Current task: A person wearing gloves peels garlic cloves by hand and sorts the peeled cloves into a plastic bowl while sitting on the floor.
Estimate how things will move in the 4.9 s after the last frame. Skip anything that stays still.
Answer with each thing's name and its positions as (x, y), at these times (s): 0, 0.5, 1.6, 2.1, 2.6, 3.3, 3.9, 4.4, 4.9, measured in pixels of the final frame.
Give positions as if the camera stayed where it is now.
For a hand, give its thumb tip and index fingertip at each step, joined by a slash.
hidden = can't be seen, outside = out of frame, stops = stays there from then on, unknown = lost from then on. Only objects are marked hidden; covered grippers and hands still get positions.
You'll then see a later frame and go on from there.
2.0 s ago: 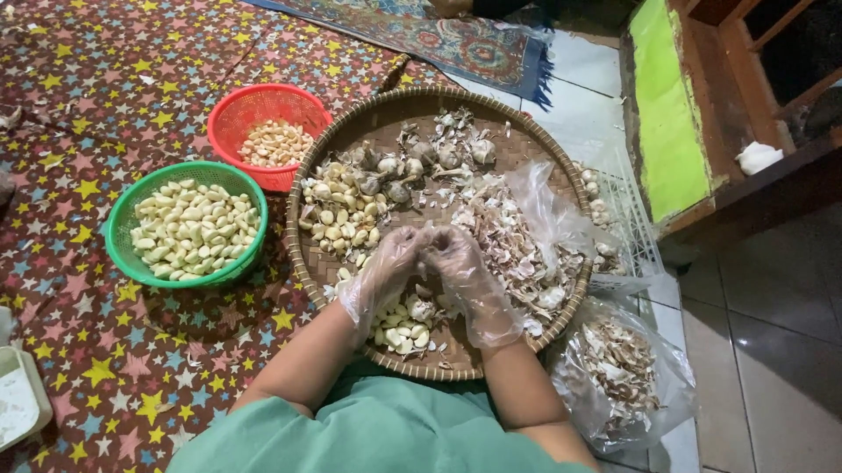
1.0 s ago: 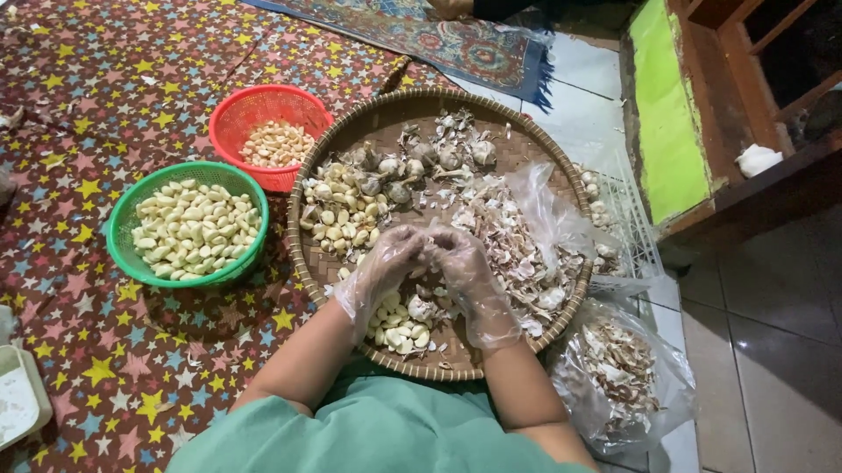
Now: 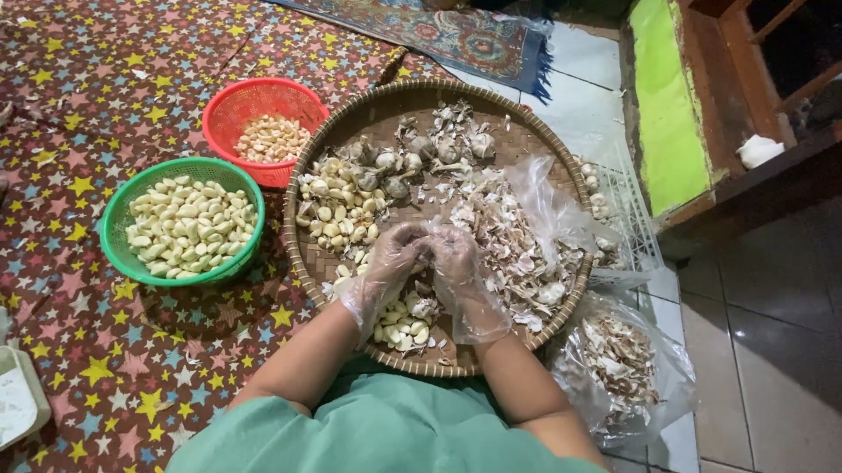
white garlic bulb: (421, 305) (421, 305) (421, 305) (421, 305) (424, 301) (461, 257) (438, 235) stops
left hand: (439, 242)/(437, 232) (434, 236)/(436, 228) (442, 236)/(441, 231) (427, 228)/(429, 218) (400, 210)/(403, 212) (387, 259)/(377, 262) (446, 235)/(445, 219) (449, 231)/(450, 213) (451, 242)/(447, 216)
right hand: (415, 237)/(418, 237) (426, 238)/(430, 236) (431, 235)/(433, 227) (436, 236)/(436, 234) (417, 307)/(406, 279) (453, 257)/(464, 239) (436, 242)/(448, 222) (440, 233)/(445, 216) (441, 236)/(444, 225)

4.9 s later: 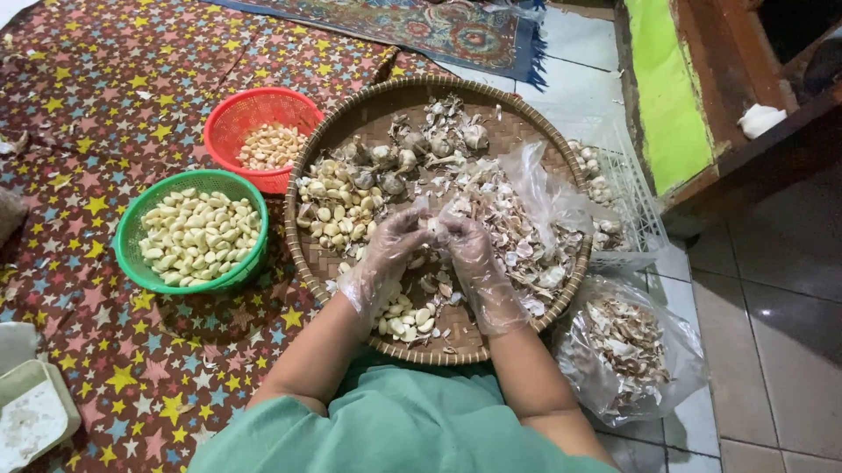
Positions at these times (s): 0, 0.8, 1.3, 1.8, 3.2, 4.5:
left hand: (441, 236)/(436, 211) (438, 232)/(441, 231) (432, 246)/(442, 226) (416, 220)/(426, 223) (435, 226)/(447, 235) (439, 246)/(441, 246)
right hand: (433, 232)/(436, 220) (423, 236)/(430, 227) (467, 234)/(438, 230) (450, 239)/(442, 242) (435, 242)/(425, 227) (436, 237)/(432, 241)

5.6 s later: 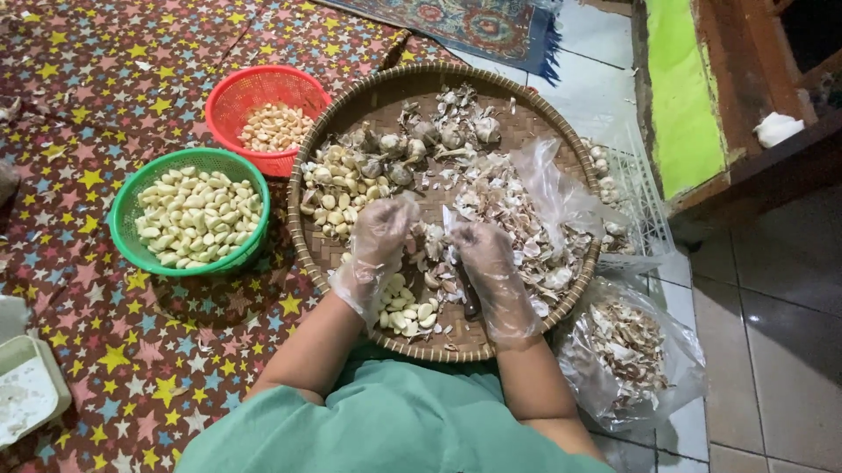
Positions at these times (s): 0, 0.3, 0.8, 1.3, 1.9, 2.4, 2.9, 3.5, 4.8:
white garlic bulb: (432, 240) (421, 240) (441, 228) (437, 229) (436, 235) (439, 241) (439, 240) (444, 229) (434, 233)
left hand: (411, 211)/(410, 205) (415, 207)/(416, 203) (444, 246)/(455, 214) (437, 218)/(449, 206) (441, 240)/(451, 211) (438, 260)/(453, 219) (443, 260)/(456, 232) (463, 254)/(459, 206) (430, 235)/(441, 230)
right hand: (449, 240)/(448, 233) (423, 254)/(432, 245) (436, 231)/(435, 239) (446, 225)/(444, 230) (434, 237)/(434, 237) (432, 242)/(435, 231) (432, 246)/(433, 235) (452, 237)/(443, 224) (446, 229)/(435, 224)

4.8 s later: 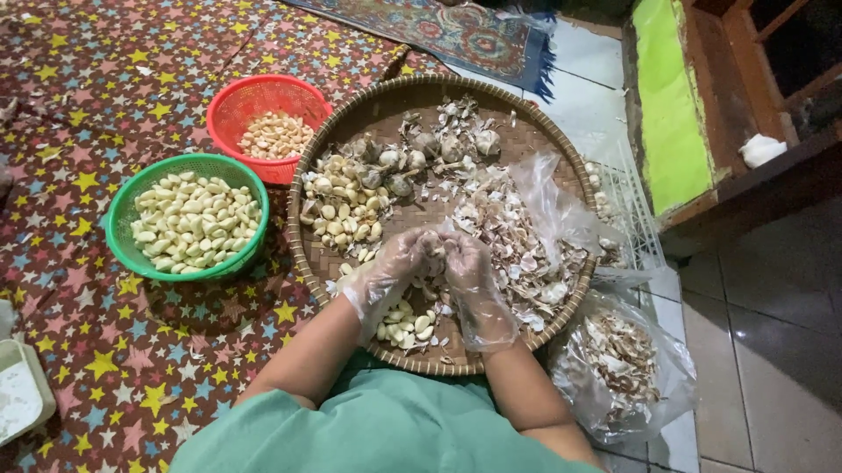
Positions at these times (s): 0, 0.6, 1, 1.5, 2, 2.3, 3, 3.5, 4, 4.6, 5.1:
left hand: (430, 246)/(440, 242) (448, 252)/(456, 255) (438, 243)/(447, 236) (442, 258)/(451, 235) (443, 258)/(445, 251) (437, 253)/(446, 240) (448, 241)/(453, 230) (434, 238)/(437, 233) (445, 237)/(439, 234) (440, 240)/(431, 240) (452, 234)/(442, 243)
right hand: (445, 240)/(434, 235) (433, 244)/(432, 245) (449, 242)/(439, 235) (436, 245)/(439, 237) (438, 244)/(438, 242) (442, 245)/(433, 237) (439, 246)/(429, 244) (422, 241)/(425, 239) (429, 243)/(424, 245) (424, 244)/(426, 237) (426, 250)/(427, 247)

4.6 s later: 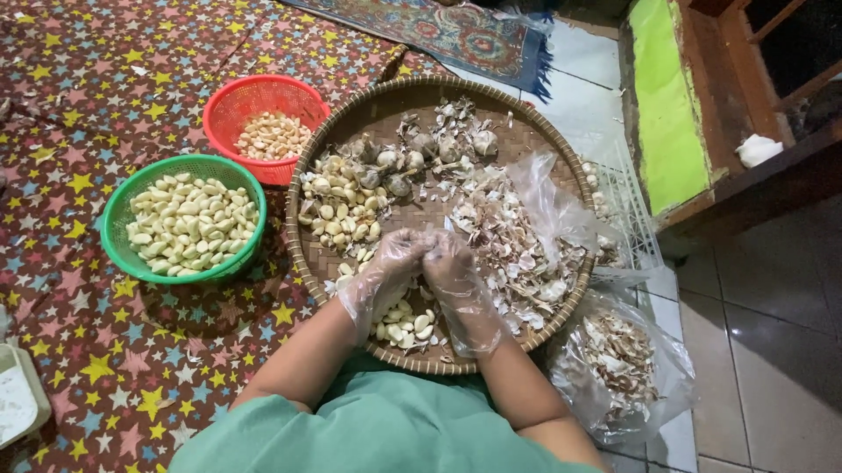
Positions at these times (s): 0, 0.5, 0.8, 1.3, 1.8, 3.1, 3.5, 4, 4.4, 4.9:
small kitchen knife: hidden hidden hidden (455, 277) (454, 272) (440, 251) stops
garlic clove: hidden hidden hidden hidden hidden (424, 252) (426, 253) (430, 245) (431, 242) (435, 237)
left hand: (439, 240)/(430, 240) (451, 234)/(441, 243) (435, 236)/(430, 234) (418, 225)/(418, 217) (415, 219)/(410, 216) (428, 234)/(426, 237) (430, 238)/(428, 240) (439, 235)/(438, 230) (435, 236)/(434, 232) (440, 238)/(439, 215)
right hand: (422, 243)/(425, 237) (424, 249)/(425, 247) (429, 242)/(427, 244) (454, 246)/(441, 248) (442, 270)/(453, 264) (437, 248)/(433, 233) (433, 248)/(431, 237) (440, 245)/(436, 235) (453, 241)/(443, 238) (444, 243)/(441, 241)

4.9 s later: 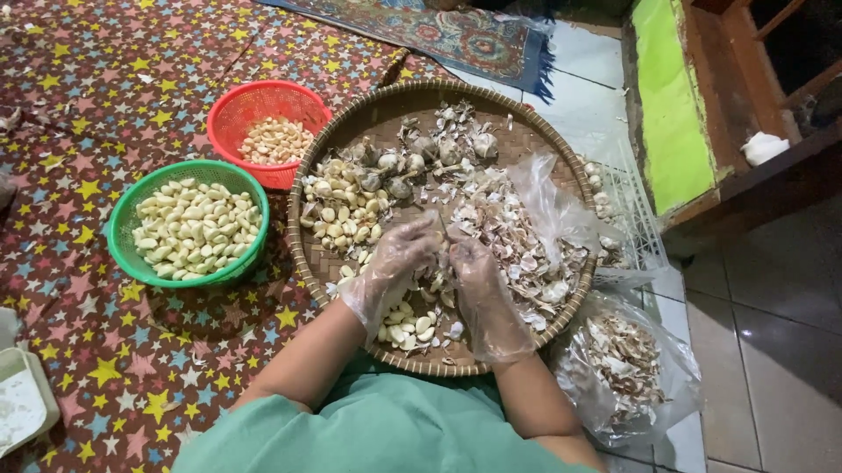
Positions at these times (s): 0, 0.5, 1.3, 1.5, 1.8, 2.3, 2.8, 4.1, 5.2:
small kitchen knife: (447, 252) (462, 245) (456, 250) (456, 248) (467, 245) (445, 255) (448, 254) (445, 258) (450, 252)
left hand: (441, 239)/(439, 216) (445, 245)/(448, 228) (450, 246)/(455, 233) (447, 253)/(452, 239) (449, 250)/(451, 239) (449, 250)/(449, 240) (442, 241)/(447, 242) (438, 260)/(446, 256) (438, 255)/(440, 253)
right hand: (445, 244)/(443, 242) (462, 238)/(455, 229) (461, 239)/(456, 233) (463, 239)/(455, 233) (472, 238)/(468, 232) (449, 256)/(445, 236) (444, 251)/(437, 237) (440, 251)/(437, 245) (437, 259)/(441, 248)

